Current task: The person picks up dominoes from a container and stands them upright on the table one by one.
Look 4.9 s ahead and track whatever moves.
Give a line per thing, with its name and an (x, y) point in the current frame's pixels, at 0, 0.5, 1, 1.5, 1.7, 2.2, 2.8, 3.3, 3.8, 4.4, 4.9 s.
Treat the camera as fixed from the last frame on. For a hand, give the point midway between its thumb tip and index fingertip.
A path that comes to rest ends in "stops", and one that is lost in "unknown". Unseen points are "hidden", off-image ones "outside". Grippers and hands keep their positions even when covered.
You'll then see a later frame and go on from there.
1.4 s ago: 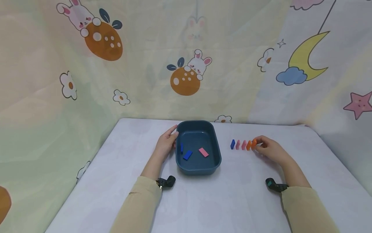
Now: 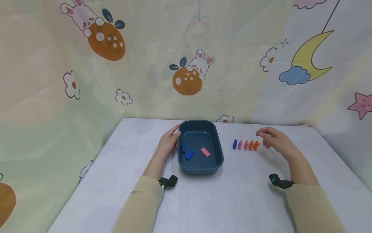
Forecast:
blue domino: (184, 149) (184, 149) (184, 149) (190, 147) (189, 146) (189, 147) (188, 147) (187, 140) (198, 132) (221, 141) (234, 150)
right hand: (260, 133) (216, 129) (188, 138) (189, 142) (190, 144) (191, 147) (189, 147) (190, 142) (199, 134) (223, 143) (237, 151)

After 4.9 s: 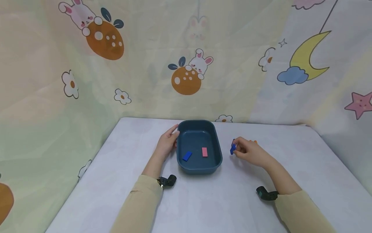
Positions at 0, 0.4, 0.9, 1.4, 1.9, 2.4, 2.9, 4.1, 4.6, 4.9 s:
blue domino: (187, 156) (187, 156) (187, 156) (187, 156) (187, 156) (187, 156) (187, 156) (190, 147) (189, 146) (188, 142)
right hand: (235, 151) (240, 154) (240, 155) (239, 150) (221, 140) (196, 140) (185, 151) (190, 149) (190, 147) (190, 143)

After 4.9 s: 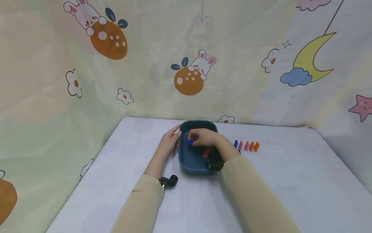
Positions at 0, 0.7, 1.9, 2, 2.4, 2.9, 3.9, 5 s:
blue domino: (190, 142) (203, 132) (246, 151) (245, 152) stops
right hand: (192, 143) (204, 134) (248, 151) (248, 152) (247, 154) (248, 153) (225, 137) (192, 146)

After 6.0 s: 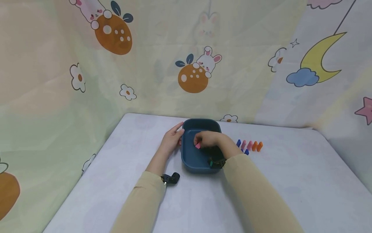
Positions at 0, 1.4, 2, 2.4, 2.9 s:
pink domino: (198, 146) (238, 137) (253, 149) (253, 151) (251, 155)
right hand: (199, 147) (240, 137) (257, 149) (256, 151) (255, 154)

